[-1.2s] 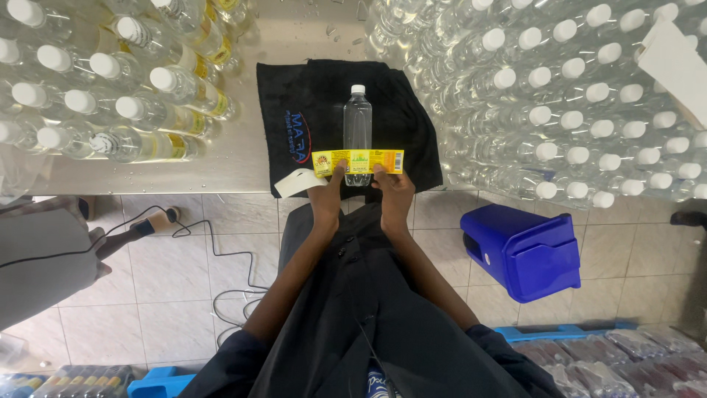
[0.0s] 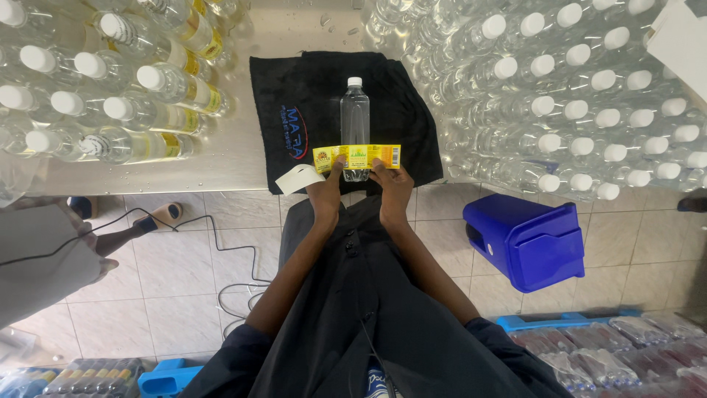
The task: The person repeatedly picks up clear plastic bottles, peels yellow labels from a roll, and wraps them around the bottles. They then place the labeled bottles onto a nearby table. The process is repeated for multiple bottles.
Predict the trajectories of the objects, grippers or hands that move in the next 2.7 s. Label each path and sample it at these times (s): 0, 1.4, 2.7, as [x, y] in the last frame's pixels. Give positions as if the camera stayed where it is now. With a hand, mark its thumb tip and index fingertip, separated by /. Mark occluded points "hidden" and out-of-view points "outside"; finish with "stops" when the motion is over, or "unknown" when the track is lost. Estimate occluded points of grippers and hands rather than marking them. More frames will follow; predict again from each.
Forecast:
clear plastic bottle with white cap: [355, 129] [351, 131] [200, 157]
yellow label: [357, 157] [340, 150] [217, 166]
white label backing paper: [298, 178] [278, 170] [218, 230]
left hand: [352, 160]/[328, 161] [321, 150]/[315, 147] [257, 211]/[254, 211]
right hand: [372, 161]/[379, 158] [347, 142]/[347, 139] [195, 176]/[197, 128]

